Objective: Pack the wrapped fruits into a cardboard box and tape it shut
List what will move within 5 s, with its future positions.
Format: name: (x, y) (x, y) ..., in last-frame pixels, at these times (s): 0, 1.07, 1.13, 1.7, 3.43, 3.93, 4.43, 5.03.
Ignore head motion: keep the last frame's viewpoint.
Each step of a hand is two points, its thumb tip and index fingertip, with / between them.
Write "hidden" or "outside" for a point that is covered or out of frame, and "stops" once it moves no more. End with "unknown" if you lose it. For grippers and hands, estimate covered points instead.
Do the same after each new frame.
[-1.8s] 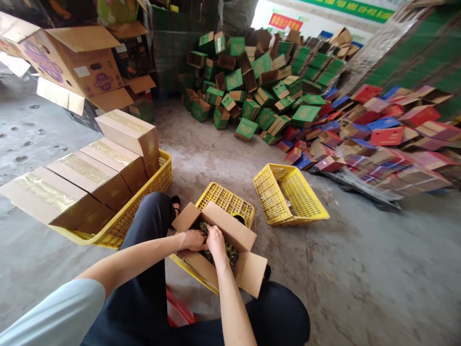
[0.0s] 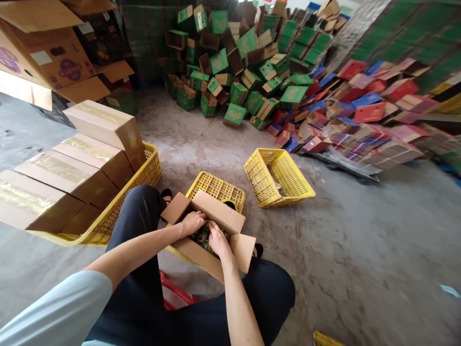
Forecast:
plastic-wrapped yellow-green fruit: hidden (209, 238) (210, 238) (218, 242) hidden hidden hidden hidden
left hand: (203, 225)/(206, 226) (196, 222)/(204, 216) (196, 219)/(204, 214) (205, 232)/(215, 224) (179, 208)/(176, 200) (187, 205)/(185, 210) (189, 211)/(188, 210) (192, 215)/(190, 211)
right hand: (214, 234)/(206, 223) (209, 244)/(212, 237) (211, 243)/(214, 239) (224, 244)/(230, 239) (241, 251)/(247, 248) (246, 247)/(245, 250) unknown

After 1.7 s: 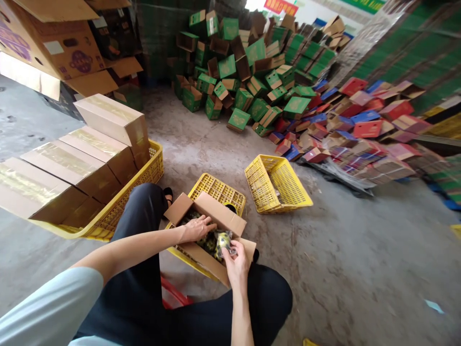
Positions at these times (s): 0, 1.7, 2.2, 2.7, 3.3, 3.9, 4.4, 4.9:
brown cardboard box: (210, 239) (209, 238) (214, 239) (217, 236) (216, 236) (215, 237) (214, 237) (217, 232)
left hand: (206, 233)/(217, 226) (183, 208)/(180, 199) (192, 206)/(189, 210) (193, 211)/(191, 210) (195, 215)/(192, 211) stops
right hand: (226, 247)/(231, 242) (242, 254)/(247, 252) (247, 251)/(244, 254) unknown

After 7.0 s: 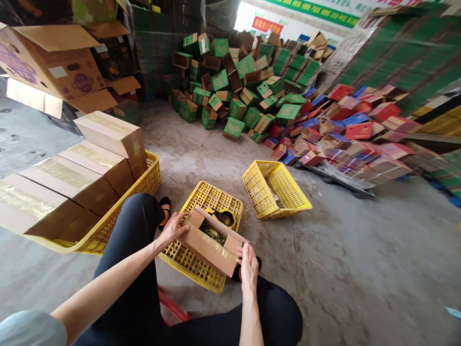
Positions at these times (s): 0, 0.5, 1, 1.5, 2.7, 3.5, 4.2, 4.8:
left hand: (188, 225)/(189, 214) (190, 225)/(188, 222) (191, 226)/(187, 229) (191, 224)/(188, 224) (192, 218)/(187, 217) stops
right hand: (247, 244)/(242, 242) (253, 245)/(244, 241) (248, 244)/(242, 244) (242, 245)/(242, 243) (236, 249)/(240, 244) (236, 255)/(239, 254) (237, 258)/(236, 255) (237, 258)/(235, 255)

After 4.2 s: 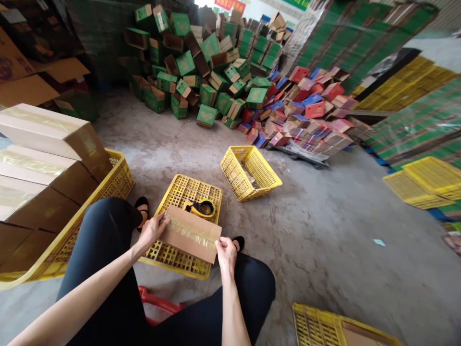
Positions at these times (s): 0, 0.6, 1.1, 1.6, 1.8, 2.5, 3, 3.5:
left hand: (168, 218)/(165, 213) (168, 218)/(166, 213) (169, 214)/(168, 213) (168, 215)/(168, 209) (169, 215)/(168, 208) (169, 214)/(169, 206) (181, 232)/(172, 207) (183, 249)/(177, 215)
right hand: (219, 241)/(218, 239) (218, 242)/(216, 239) (218, 238)/(220, 235) (213, 234)/(214, 236) (213, 234)/(220, 233) (195, 254)/(196, 219) (198, 249)/(196, 219) (194, 253)/(196, 220)

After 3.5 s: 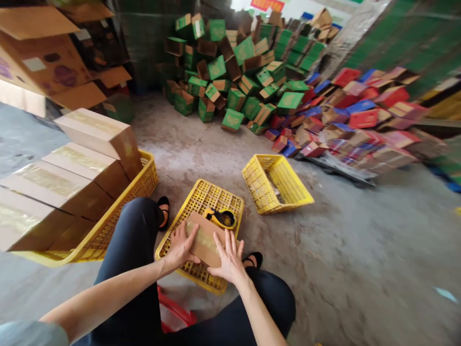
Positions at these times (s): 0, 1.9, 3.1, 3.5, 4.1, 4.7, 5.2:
brown cardboard box: (206, 242) (213, 245) (208, 242) (207, 239) (204, 241) (197, 246) (197, 246)
yellow tape dispenser: (223, 219) (223, 219) hidden hidden (213, 229) (213, 233) (213, 236)
left hand: (201, 263)/(197, 226) (197, 261)/(195, 226) (192, 259)/(199, 222) (193, 259)/(199, 223) (193, 257)/(199, 221) (189, 248)/(196, 225) (186, 226)/(192, 218)
right hand: (211, 270)/(216, 234) (231, 253)/(244, 250) unknown

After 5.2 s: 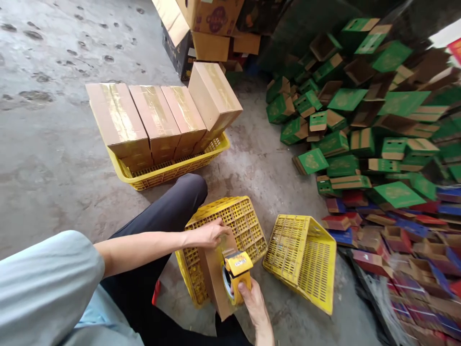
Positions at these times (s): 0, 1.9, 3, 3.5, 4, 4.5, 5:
brown cardboard box: (220, 272) (220, 272) (220, 272) (219, 272) (219, 274) (221, 278) (224, 281)
right hand: (239, 281)/(233, 282) (236, 271)/(234, 281) (233, 264)/(232, 275) stops

